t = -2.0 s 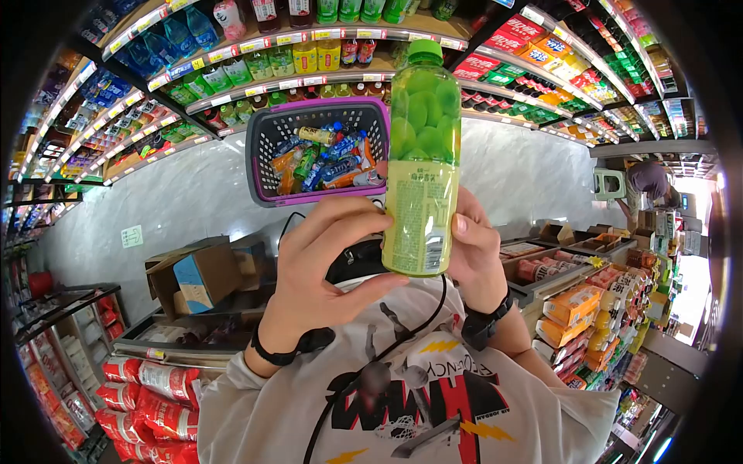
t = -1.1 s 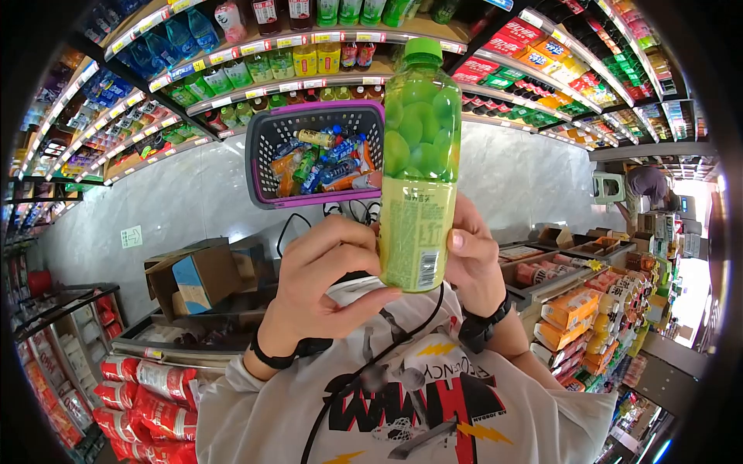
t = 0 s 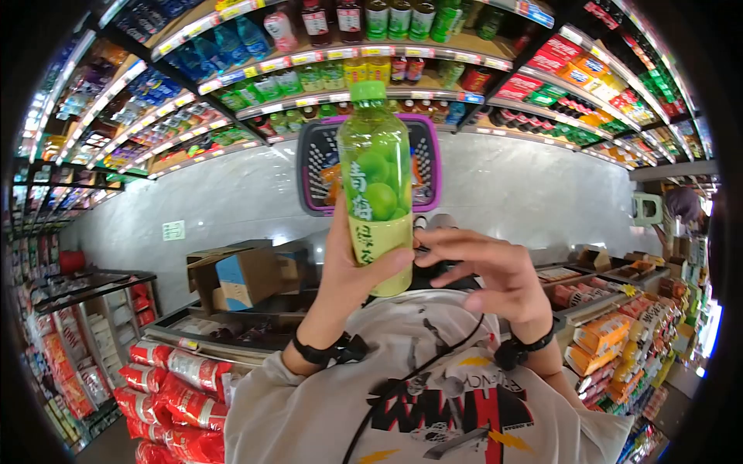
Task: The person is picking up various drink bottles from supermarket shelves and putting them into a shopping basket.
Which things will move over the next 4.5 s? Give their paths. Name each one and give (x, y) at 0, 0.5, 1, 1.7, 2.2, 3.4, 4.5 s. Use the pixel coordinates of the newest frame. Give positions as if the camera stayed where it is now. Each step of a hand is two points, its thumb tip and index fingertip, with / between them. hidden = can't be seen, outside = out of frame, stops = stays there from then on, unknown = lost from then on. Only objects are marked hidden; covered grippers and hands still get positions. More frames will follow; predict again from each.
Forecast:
green plum tea bottle: (377, 191) (388, 202) (303, 237) (346, 224) (410, 204) (495, 214) (416, 211)
left hand: (417, 256)/(383, 188) (411, 276)/(386, 199) (272, 307)/(344, 207) (322, 287)/(386, 224) (420, 309)/(389, 193) (434, 344)/(469, 308) (422, 280)/(368, 176)
right hand: (466, 309)/(440, 249) (457, 298)/(436, 250) (451, 311)/(426, 261) (448, 299)/(428, 256) (449, 313)/(439, 205) (535, 252)/(446, 211) (439, 307)/(433, 200)

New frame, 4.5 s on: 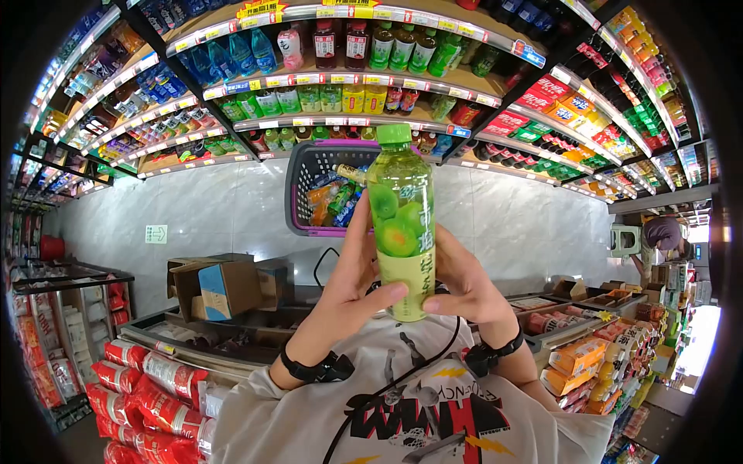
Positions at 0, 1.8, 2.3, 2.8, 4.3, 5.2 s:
green plum tea bottle: (403, 224) hidden hidden hidden (404, 213) (372, 222)

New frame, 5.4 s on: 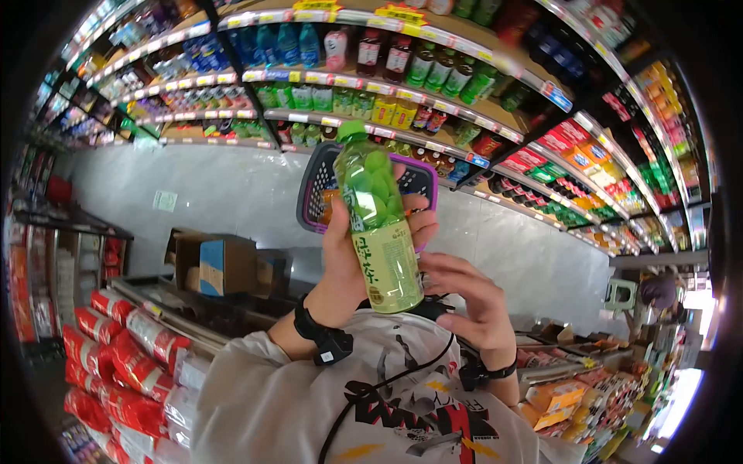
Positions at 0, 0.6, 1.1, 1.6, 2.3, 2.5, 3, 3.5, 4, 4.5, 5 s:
green plum tea bottle: (378, 220) (338, 231) (339, 231) (330, 231) (334, 237) (334, 236) (367, 214) (470, 249) (504, 166) (505, 103) (490, 96)
left hand: (318, 196)/(398, 168) (280, 202)/(375, 168) (281, 204)/(373, 170) (275, 206)/(359, 176) (274, 213)/(362, 181) (275, 214)/(364, 182) (375, 250)/(382, 180) (481, 270)/(490, 210) (468, 192)/(469, 155) (389, 222)/(384, 216) (397, 224)/(395, 222)
right hand: (438, 325)/(429, 279) (424, 356)/(406, 315) (411, 354)/(391, 318) (407, 350)/(386, 318) (409, 355)/(387, 318) (408, 353)/(387, 315) (420, 314)/(414, 273) (444, 271)/(451, 220) (494, 168)/(504, 150) (492, 102)/(500, 97) (484, 100)/(489, 98)

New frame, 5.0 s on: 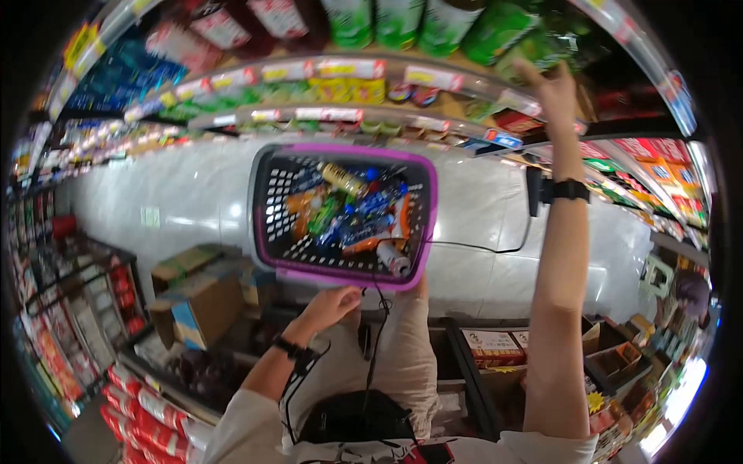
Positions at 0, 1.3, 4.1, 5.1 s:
yellow-label tea bottle with white cap: (341, 179) (337, 175) outside hidden
left hand: (361, 296)/(362, 287) (370, 265)/(363, 275) outside unknown
right hand: (529, 62)/(540, 56) (355, 192)/(364, 173) outside unknown

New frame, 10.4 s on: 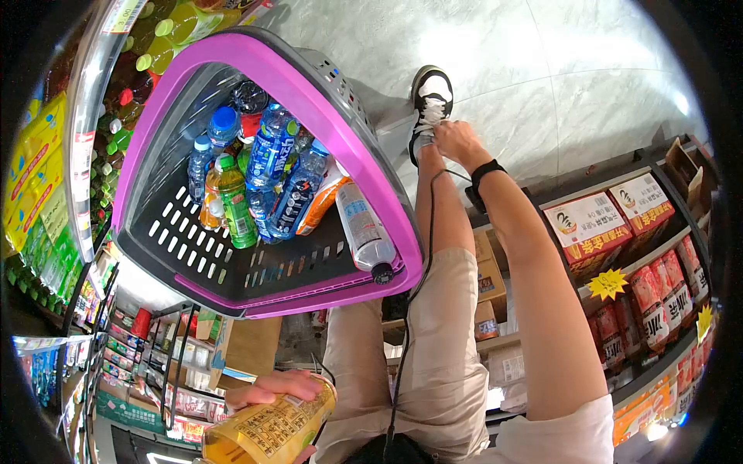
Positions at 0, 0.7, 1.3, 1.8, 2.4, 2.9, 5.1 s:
yellow-label tea bottle with white cap: (267, 427) (253, 427) (252, 421) (256, 423) (261, 417) (256, 420) hidden
left hand: (325, 448)/(269, 398) (311, 450)/(249, 396) (312, 444)/(253, 386) (318, 440)/(263, 384) stops
right hand: (435, 139)/(441, 137) (438, 144)/(439, 143) (430, 126)/(433, 125) (432, 133)/(432, 131) (438, 122)/(439, 122) (432, 140)/(435, 139) unknown

